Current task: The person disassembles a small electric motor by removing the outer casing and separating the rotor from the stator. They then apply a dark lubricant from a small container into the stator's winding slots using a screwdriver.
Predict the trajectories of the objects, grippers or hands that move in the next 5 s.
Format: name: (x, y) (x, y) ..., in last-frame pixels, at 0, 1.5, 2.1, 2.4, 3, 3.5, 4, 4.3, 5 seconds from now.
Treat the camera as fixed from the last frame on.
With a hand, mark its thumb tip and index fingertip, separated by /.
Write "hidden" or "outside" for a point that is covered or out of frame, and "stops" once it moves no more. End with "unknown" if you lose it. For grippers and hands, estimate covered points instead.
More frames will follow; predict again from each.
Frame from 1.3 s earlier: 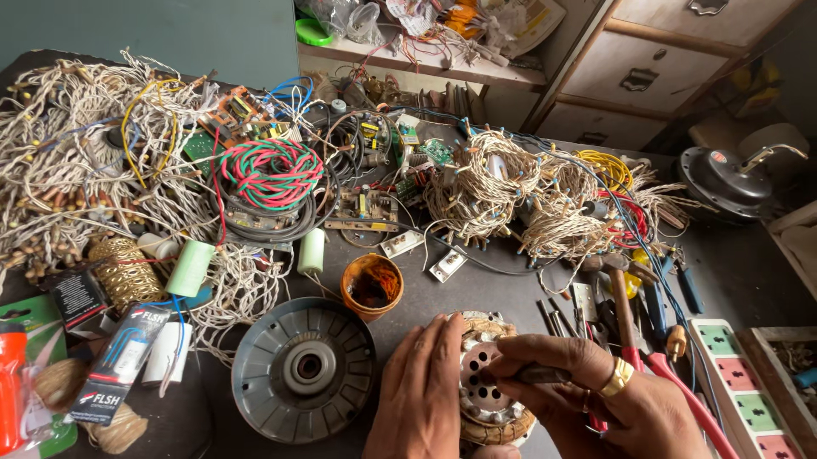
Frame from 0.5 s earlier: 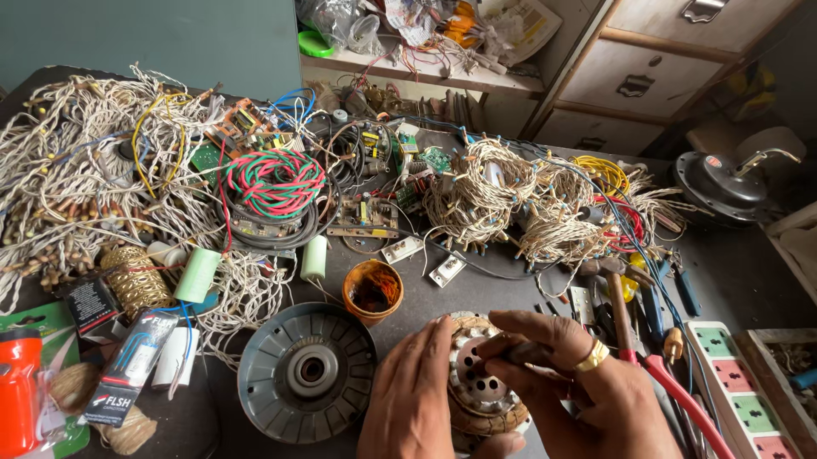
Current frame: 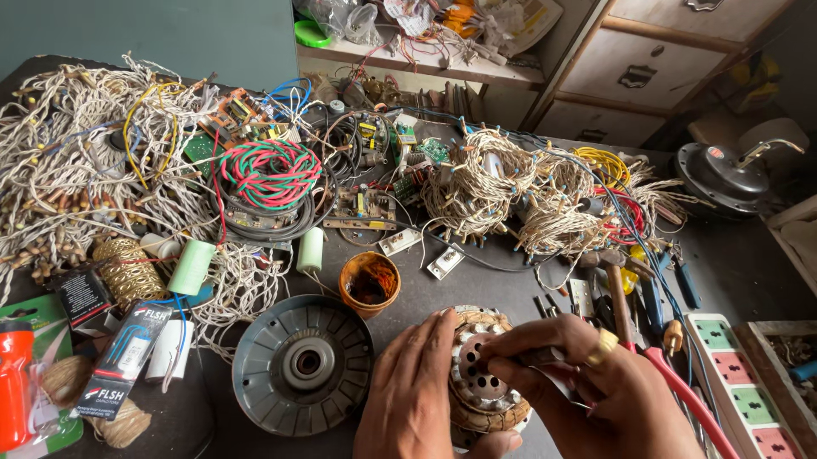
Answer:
claw hammer with red grip: (620, 310) (620, 310) (620, 310) (620, 310) (620, 310) (620, 310) (620, 310) (670, 340) (764, 404)
left hand: (513, 430)/(438, 310) (507, 441)/(400, 283) (503, 434)/(412, 289) (501, 434)/(405, 285) (494, 421)/(408, 295) (491, 421)/(406, 295) (511, 432)/(418, 295) (519, 426)/(452, 299) (528, 401)/(462, 302)
right hand: (512, 378)/(502, 346) (553, 415)/(519, 353) (495, 429)/(512, 286) (492, 420)/(520, 276) (472, 406)/(515, 276) (459, 412)/(522, 277) (612, 376)/(659, 324) (646, 358)/(687, 312) (790, 426)/outside

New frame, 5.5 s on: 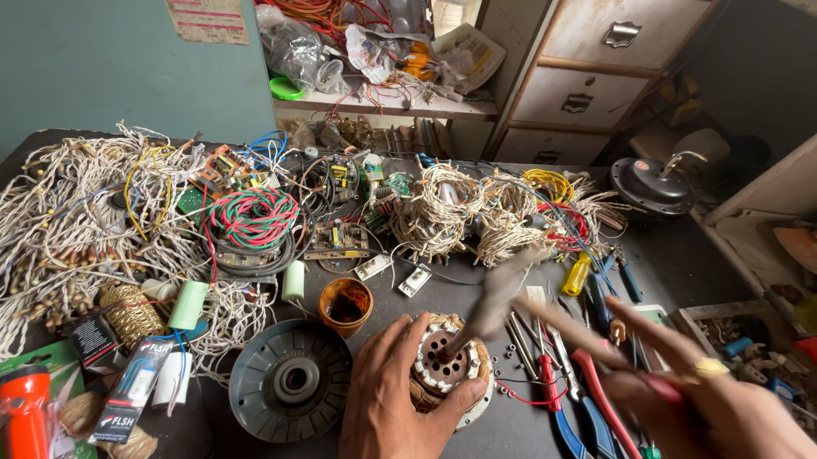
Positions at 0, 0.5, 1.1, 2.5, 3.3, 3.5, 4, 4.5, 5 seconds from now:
motor stator assembly with steel shaft: (446, 360) (443, 358) (443, 367) (441, 364) (440, 362) (443, 364) (437, 369) (435, 370) (450, 376)
claw hammer with red grip: (590, 344) (614, 344) (560, 360) (580, 331) (561, 343) stops
left hand: (474, 389)/(418, 311) (472, 385)/(415, 310) (473, 390)/(413, 314) (478, 422)/(396, 313) (478, 422)/(400, 320) (474, 425)/(399, 321) (470, 424)/(398, 321) (464, 412)/(398, 322) (480, 417)/(412, 325)
right hand: (611, 380)/(619, 305) (670, 368)/(691, 291) (611, 390)/(632, 315) (603, 366)/(628, 313) (459, 343)/(445, 313) (472, 323)/(456, 303) (450, 348)/(441, 331) (453, 358)/(449, 336) (415, 283)/(437, 309)

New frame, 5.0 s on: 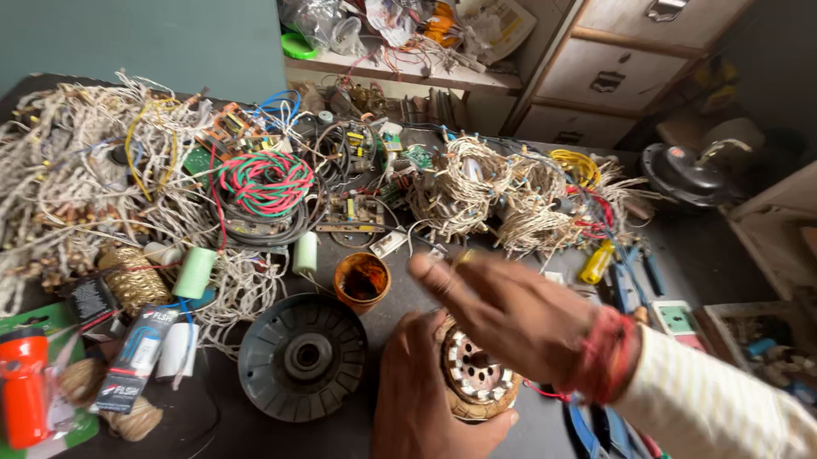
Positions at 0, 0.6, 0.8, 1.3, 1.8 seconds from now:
left hand: (507, 412)/(439, 310) (509, 416)/(437, 309) (513, 411)/(440, 308) (525, 409)/(446, 307) (465, 347)/(410, 322)
right hand: (451, 266)/(467, 294) (409, 272)/(452, 310) (451, 222)/(459, 274) (541, 344)/(517, 324) (522, 361)/(517, 346)

